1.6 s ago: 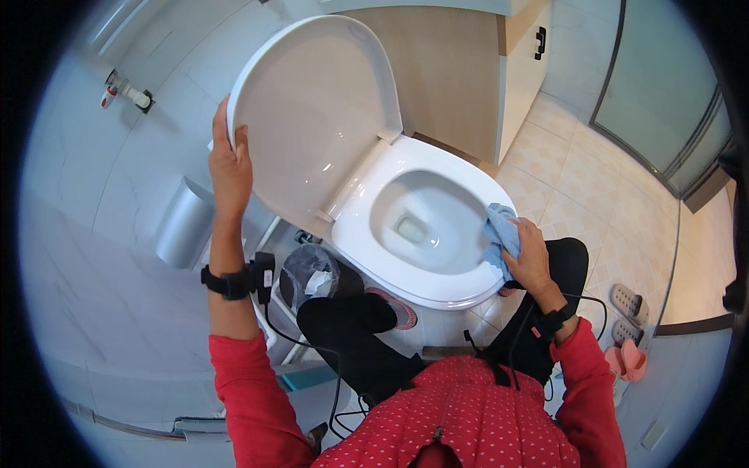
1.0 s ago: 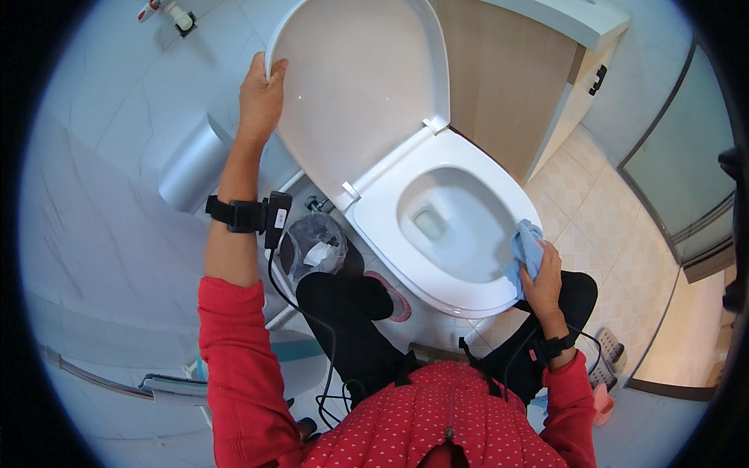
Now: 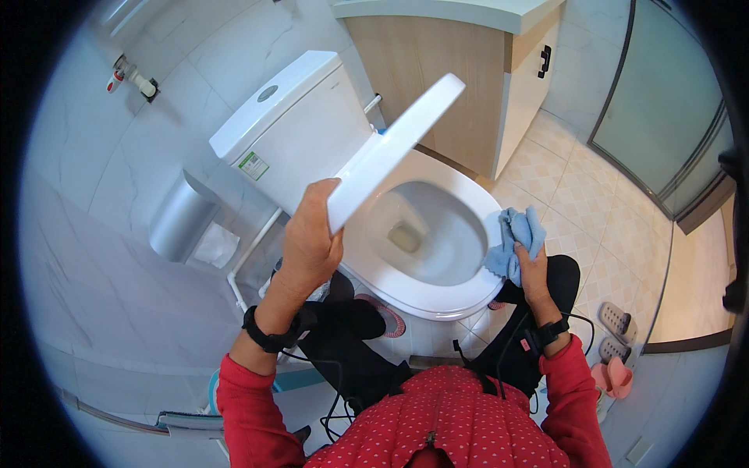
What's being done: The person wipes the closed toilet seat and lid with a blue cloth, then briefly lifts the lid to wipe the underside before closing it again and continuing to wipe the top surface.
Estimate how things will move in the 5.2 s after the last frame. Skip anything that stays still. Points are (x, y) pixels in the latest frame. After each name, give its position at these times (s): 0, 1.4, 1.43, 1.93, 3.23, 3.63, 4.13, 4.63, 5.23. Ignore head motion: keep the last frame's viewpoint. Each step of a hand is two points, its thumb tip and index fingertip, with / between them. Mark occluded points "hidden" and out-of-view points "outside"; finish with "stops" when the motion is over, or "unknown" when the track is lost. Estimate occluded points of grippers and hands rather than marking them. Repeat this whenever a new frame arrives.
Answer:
white toilet lid: (389, 154) (426, 228) (424, 227) (411, 226) stops
blue cleaning cloth: (516, 242) (520, 225) (520, 225) (536, 225) (425, 136) (364, 180) (405, 143) (379, 160) (394, 135)
left hand: (340, 219)/(336, 182) (465, 325)/(482, 294) (464, 321)/(481, 294) (356, 219)/(337, 210) (360, 222)/(343, 211) (370, 212)/(367, 196) (399, 227)/(400, 220) (407, 231)/(409, 225) (407, 231)/(408, 223)
right hand: (517, 244)/(530, 222) (519, 233)/(524, 203) (519, 233)/(525, 204) (531, 236)/(544, 213) (424, 149)/(430, 130) (374, 195)/(362, 175) (402, 145)/(402, 133) (373, 169)/(381, 157) (383, 136)/(394, 128)

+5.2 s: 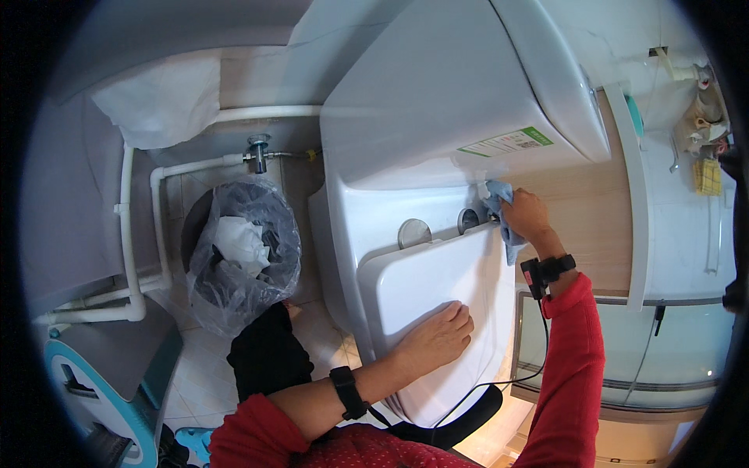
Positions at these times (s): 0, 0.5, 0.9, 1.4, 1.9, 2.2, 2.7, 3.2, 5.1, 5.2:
blue cleaning cloth: (503, 213) (401, 244) (487, 220) (412, 241) (497, 248) (489, 326) (460, 372) (467, 364) (468, 308) (463, 303)
left hand: (451, 340)/(454, 329) (450, 353)/(452, 343) (452, 351)/(455, 341) (447, 366)/(449, 358) (445, 366)/(451, 359) (440, 361)/(449, 353) (437, 357)/(451, 343) (447, 394)/(471, 373) (451, 344)/(471, 316) (443, 340)/(463, 309)
right hand: (498, 204)/(506, 204) (407, 272)/(403, 235) (479, 222)/(488, 207) (407, 288)/(389, 258) (486, 270)/(505, 246) (458, 354)/(475, 335) (418, 412)/(429, 393) (501, 390)/(505, 374) (490, 338)/(501, 322) (490, 338)/(499, 323)

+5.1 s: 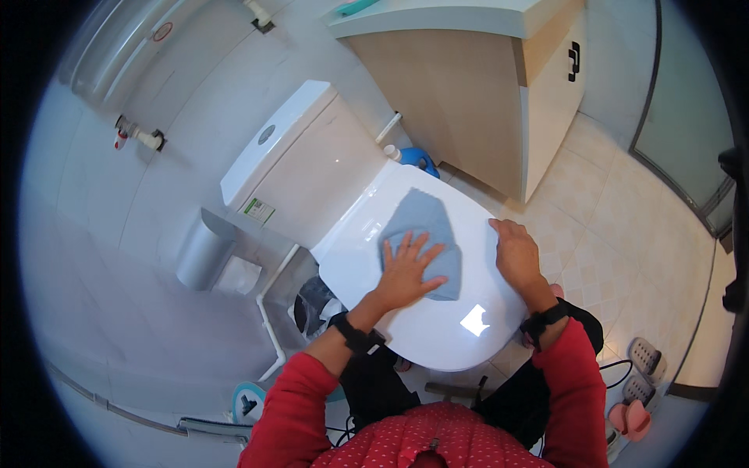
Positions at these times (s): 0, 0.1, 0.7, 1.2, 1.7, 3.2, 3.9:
blue cleaning cloth: (421, 243) (411, 244) (387, 206) (401, 191) (371, 241) (446, 224) (358, 245)
left hand: (447, 279)/(445, 244) (431, 280)/(427, 246) (404, 216)/(391, 191) (418, 197)/(403, 177) (393, 261)/(381, 233) (468, 252)/(461, 220) (380, 260)/(366, 233)

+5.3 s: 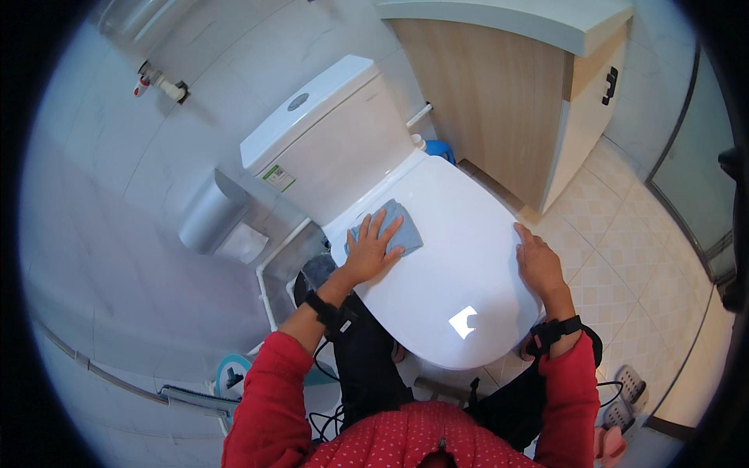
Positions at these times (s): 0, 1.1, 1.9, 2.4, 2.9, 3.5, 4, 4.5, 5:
blue cleaning cloth: (385, 232) (394, 206) (412, 199) (478, 193) (525, 268) (433, 264) (374, 211) (361, 246) (386, 298)
left hand: (401, 251)/(400, 220) (405, 223)/(400, 194) (421, 216)/(418, 186) (493, 210)/(492, 187) (534, 296)/(545, 274) (438, 292)/(449, 263) (385, 226)/(377, 201) (375, 260)/(363, 236) (395, 319)/(388, 291)
right hand: (521, 248)/(520, 226) (517, 250)/(517, 224) (534, 250)/(529, 224) (559, 234)/(556, 212) (563, 234)/(561, 210) (558, 233)/(553, 218) (552, 234)/(549, 223) (546, 239)/(542, 227) (542, 248)/(537, 234)

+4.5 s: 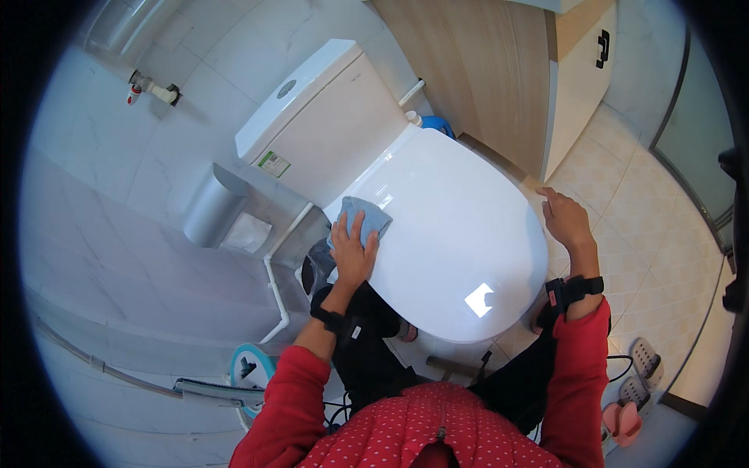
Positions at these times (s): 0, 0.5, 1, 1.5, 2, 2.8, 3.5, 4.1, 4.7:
blue cleaning cloth: (360, 223) (388, 274) (379, 192) (416, 146) (448, 152) (510, 283) (387, 200) (392, 182) (397, 271)
left hand: (375, 236)/(362, 214) (399, 294)/(390, 266) (390, 209)/(383, 182) (425, 155)/(417, 132) (459, 169)/(455, 143) (507, 318)/(529, 296) (392, 223)/(391, 194) (402, 200)/(396, 172) (405, 303)/(407, 271)
right hand: (547, 205)/(542, 192) (544, 214)/(538, 200) (543, 215)/(537, 203) (548, 216)/(541, 206) (545, 219)/(537, 203) (552, 215)/(543, 193) (545, 216)/(537, 202) (523, 209)/(528, 197) (525, 214)/(531, 199)

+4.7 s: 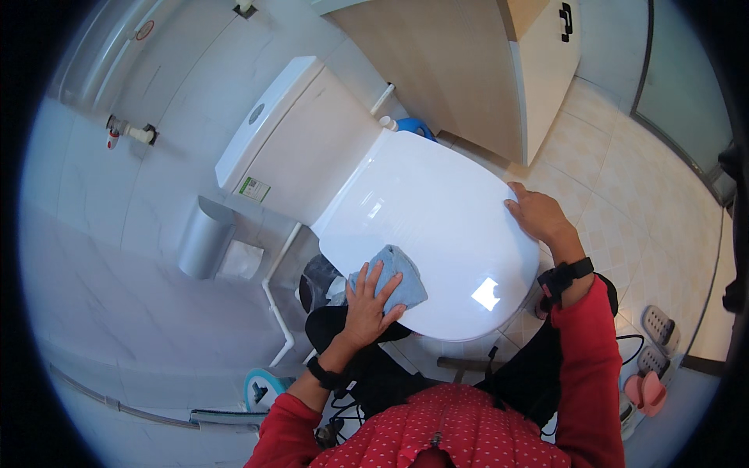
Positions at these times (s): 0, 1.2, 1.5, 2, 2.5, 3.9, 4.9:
blue cleaning cloth: (390, 278) (349, 241) (375, 274) (367, 206) (397, 146) (517, 226) (405, 287)
left hand: (402, 309)/(399, 276) (364, 257)/(347, 233) (392, 299)/(376, 273) (380, 227)/(368, 199) (409, 161)/(399, 136) (528, 260)/(537, 235) (411, 320)/(419, 295)
right hand: (510, 202)/(515, 185) (507, 199)/(516, 185) (508, 200)/(517, 186) (507, 203)/(515, 187) (508, 200)/(514, 192) (546, 186)/(543, 173) (541, 202)/(528, 188)

